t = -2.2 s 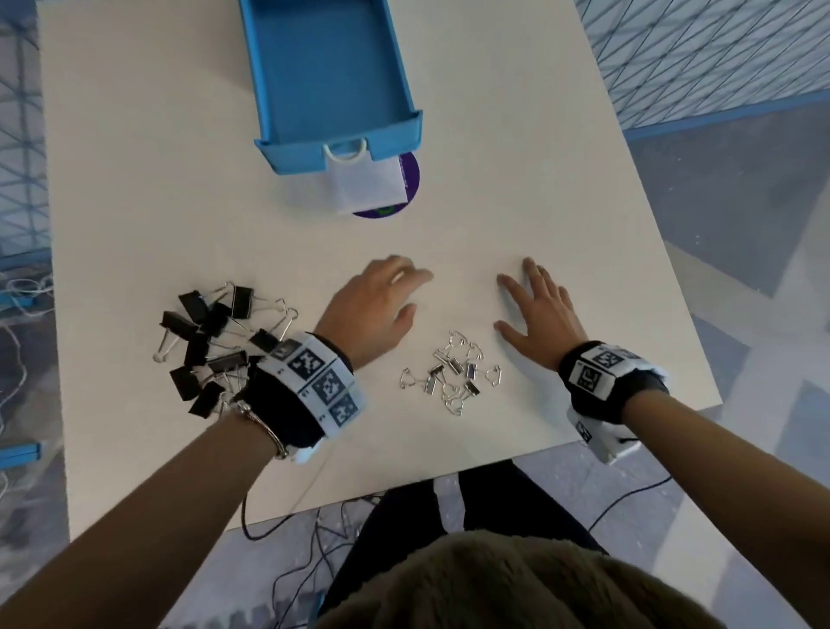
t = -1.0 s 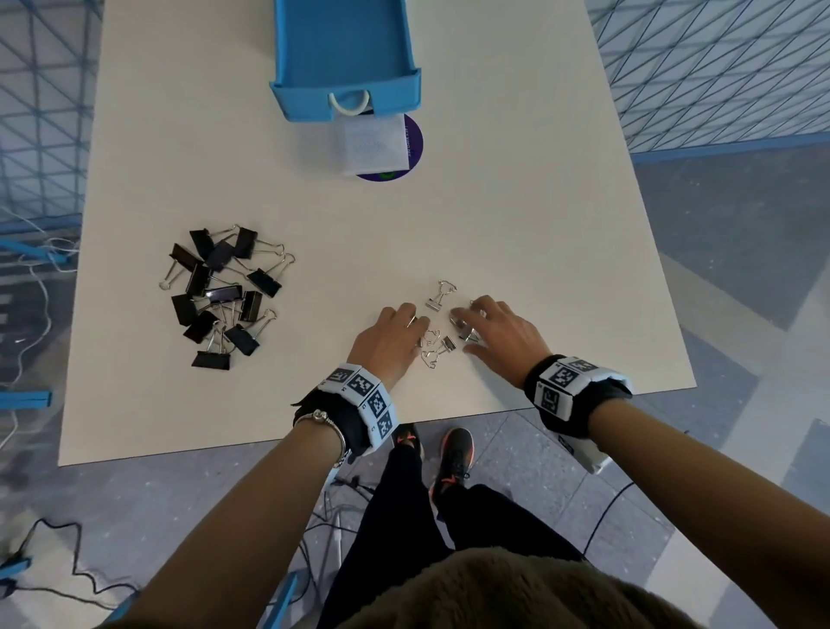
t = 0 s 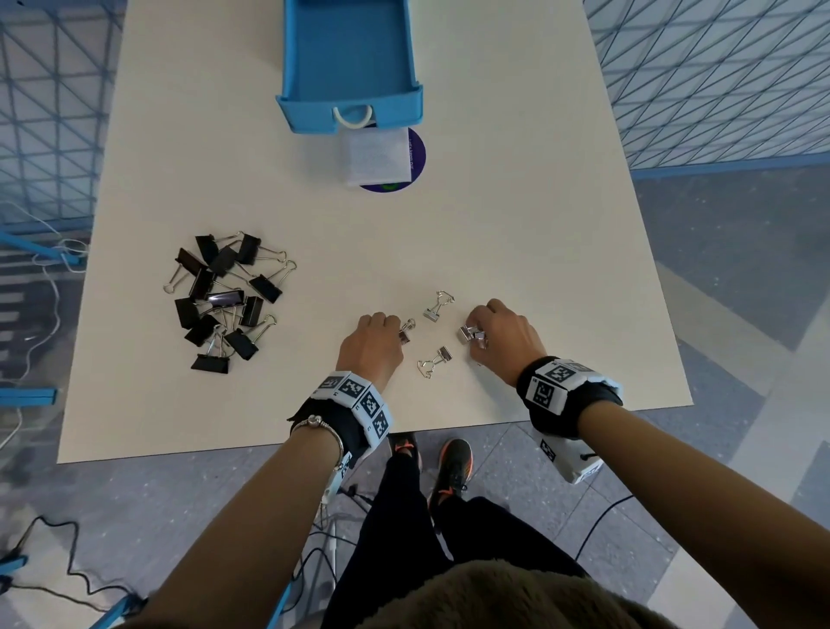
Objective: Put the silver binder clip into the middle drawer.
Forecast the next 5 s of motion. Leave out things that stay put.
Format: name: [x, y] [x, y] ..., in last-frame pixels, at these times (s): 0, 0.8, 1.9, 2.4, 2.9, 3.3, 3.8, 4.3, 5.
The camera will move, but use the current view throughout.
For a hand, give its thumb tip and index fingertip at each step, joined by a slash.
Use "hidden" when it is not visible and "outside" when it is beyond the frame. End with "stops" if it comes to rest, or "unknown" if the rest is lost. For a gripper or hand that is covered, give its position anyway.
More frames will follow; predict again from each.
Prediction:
bunch of silver binder clips: [472, 336] [373, 46] [338, 67] stops
bunch of silver binder clips: [407, 329] [398, 318] [388, 309] [367, 255] [337, 13] [359, 8] stops
bunch of silver binder clips: [434, 362] [434, 362] [432, 363] [428, 315] [418, 309] [433, 270] outside outside outside
left hand: [389, 334]/[389, 323] [379, 387]/[383, 358] [378, 317]/[379, 308] [368, 270]/[369, 261] [331, 31]/[338, 24] [294, 64]/[305, 42] [341, 264]/[357, 253] [383, 309]/[377, 258] [405, 367]/[374, 300]
right hand: [477, 344]/[470, 325] [368, 47]/[351, 34] [445, 363]/[441, 355] [434, 307]/[432, 307] [435, 307]/[429, 305] [441, 289]/[438, 281] [355, 31]/[353, 12] [392, 106]/[416, 49] [376, 96]/[419, 30]

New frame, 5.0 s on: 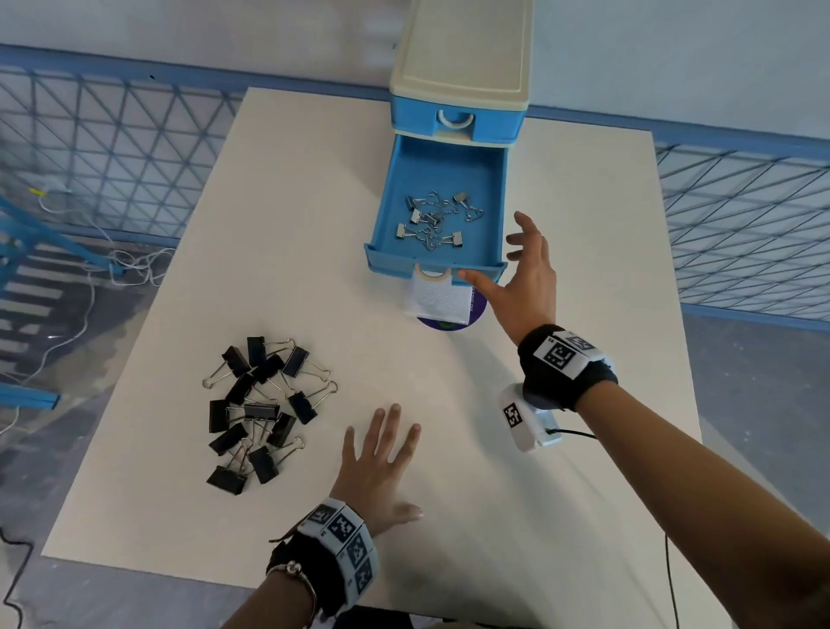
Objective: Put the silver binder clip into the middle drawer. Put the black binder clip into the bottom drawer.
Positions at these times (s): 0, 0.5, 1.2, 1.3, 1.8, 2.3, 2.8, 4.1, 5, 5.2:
blue middle drawer: [441, 210] [446, 198] [446, 179] [447, 174] [451, 155] stops
black binder clip: [303, 407] [303, 407] [303, 407] [303, 407] [303, 407] [303, 407] [303, 407] [346, 366] [444, 229] [444, 229]
black binder clip: [227, 479] [227, 479] [227, 479] [227, 479] [227, 479] [227, 479] [227, 479] [240, 437] [419, 228] [419, 227]
left hand: [426, 535]/[406, 438] [428, 521]/[409, 422] [432, 545]/[410, 449] [437, 551]/[409, 455] [442, 550]/[410, 457] [427, 484]/[419, 408] [338, 454]/[345, 425] [262, 454]/[259, 418] [417, 237]/[401, 216] [378, 253]/[371, 233]
right hand: [460, 270]/[514, 219] [465, 240]/[532, 184] [469, 200]/[530, 149] [469, 193]/[530, 146] [481, 152]/[528, 131] [484, 283]/[511, 252] [374, 417]/[372, 386] [317, 384]/[331, 348] [432, 288]/[433, 280] [402, 338]/[400, 329]

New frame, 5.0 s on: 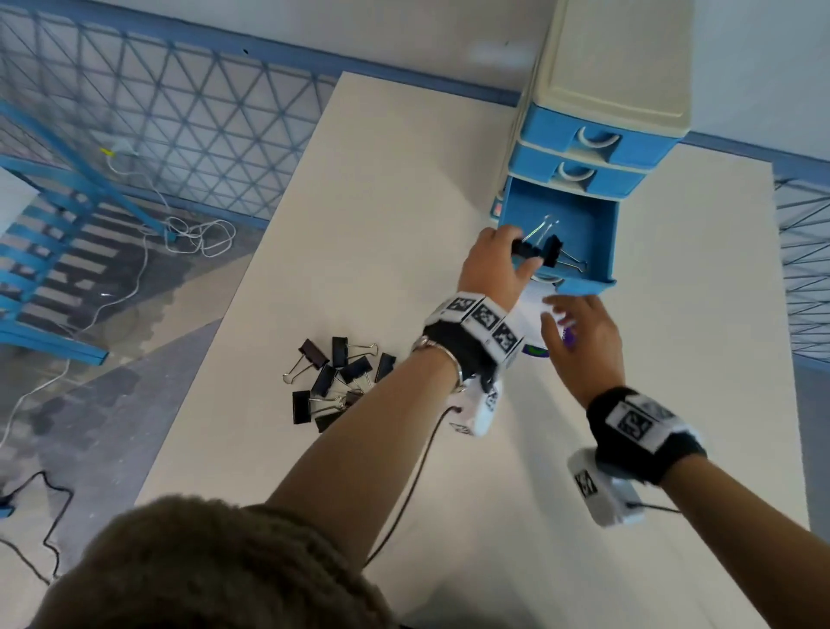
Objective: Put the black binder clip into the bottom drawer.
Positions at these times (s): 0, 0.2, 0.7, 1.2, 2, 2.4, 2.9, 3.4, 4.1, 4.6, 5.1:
bunch of black binder clips: [385, 367] [384, 369] [381, 373] [402, 378] [399, 426] [432, 414] [542, 295] [583, 211] stops
bunch of black binder clips: [348, 362] [348, 362] [348, 358] [373, 358] [379, 359] [378, 354] [372, 359] [374, 360] [539, 220] stops
left hand: [536, 261]/[517, 235] [492, 273]/[483, 249] [337, 384]/[348, 341] [360, 372]/[368, 345] [369, 378]/[362, 353] [370, 368]/[363, 354] [374, 371]/[365, 364] [385, 371]/[375, 362] [528, 228]/[534, 206] [334, 369]/[351, 357] [312, 456]/[299, 408]
right hand: [544, 317]/[543, 307] [498, 363]/[496, 352] [373, 389]/[371, 353] [392, 386]/[388, 367] [389, 434]/[383, 415] [419, 426]/[416, 407] [534, 309]/[534, 290] [574, 265]/[585, 235] [572, 350]/[569, 341] [441, 397]/[438, 384] [392, 481]/[385, 431]

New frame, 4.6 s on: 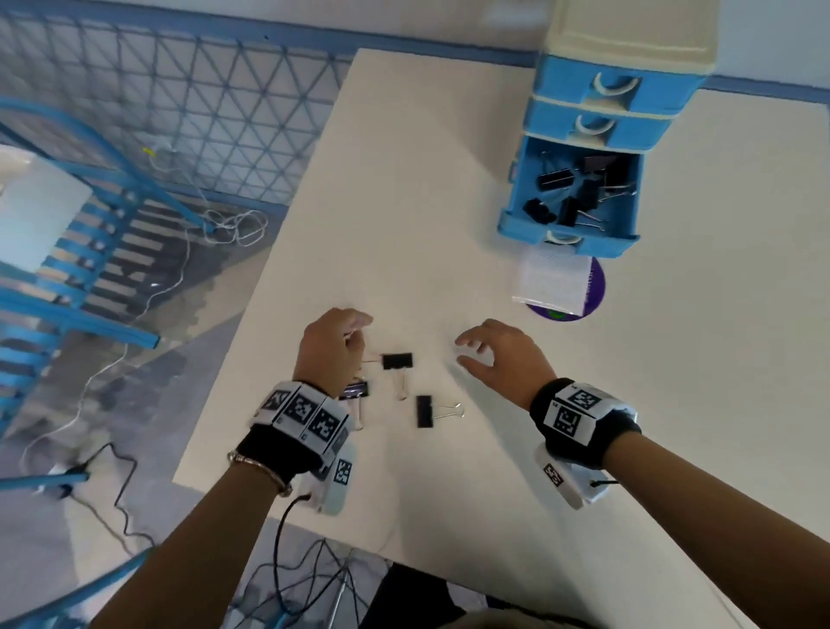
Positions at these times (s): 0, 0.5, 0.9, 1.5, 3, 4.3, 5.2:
pair of black binder clips: [425, 411] [430, 415] [416, 365] [403, 359] [496, 348] [588, 193] hidden
pair of black binder clips: [354, 389] [354, 389] [345, 381] [355, 396] [384, 370] [556, 171] hidden
left hand: [354, 333]/[369, 322] [336, 417]/[324, 373] [370, 412]/[327, 353] [362, 409]/[332, 376] [387, 378]/[375, 357] [529, 182]/[534, 153] [342, 349]/[347, 328]
right hand: [457, 359]/[455, 347] [412, 440]/[405, 394] [409, 376]/[404, 346] [400, 368]/[393, 352] [489, 356]/[481, 336] [588, 214]/[602, 178] [537, 215]/[582, 179]

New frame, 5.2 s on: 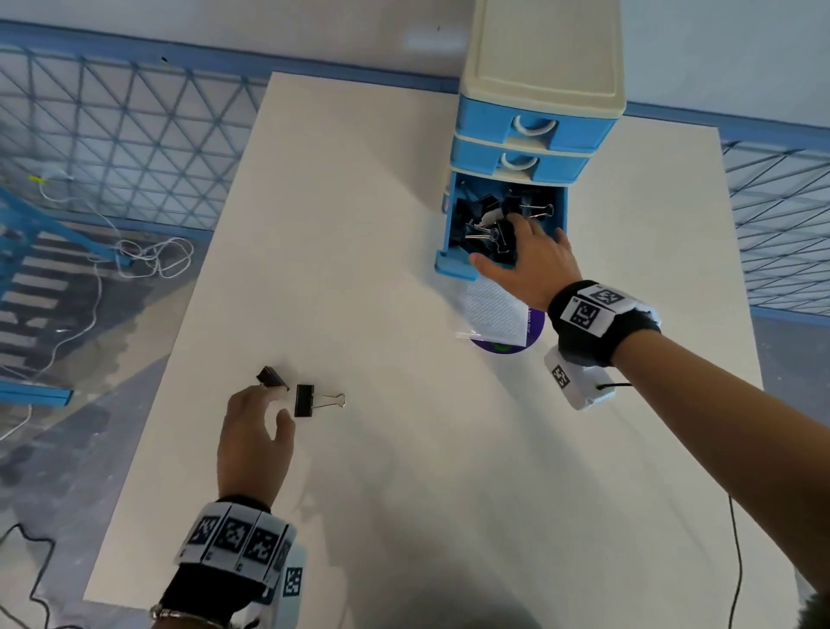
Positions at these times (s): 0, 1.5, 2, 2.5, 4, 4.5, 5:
blue bottom drawer: [503, 227] [503, 227] [503, 227] [503, 227] [503, 230] [503, 209] [499, 203]
black binder clip: [271, 377] [315, 435] [470, 286] [485, 242] [480, 242] hidden hidden
black binder clip: [305, 399] [337, 420] [523, 268] [536, 257] [536, 257] hidden hidden
left hand: [279, 415]/[283, 389] [316, 456]/[329, 432] [467, 305]/[479, 273] [472, 265]/[483, 245] [451, 273]/[448, 275] [457, 224]/[449, 224] [460, 199]/[433, 178]
right hand: [472, 255]/[513, 214] [340, 426]/[333, 407] [515, 277]/[523, 248] [566, 340]/[581, 307] [541, 448]/[565, 388] [539, 453]/[565, 391] [537, 453]/[560, 394]

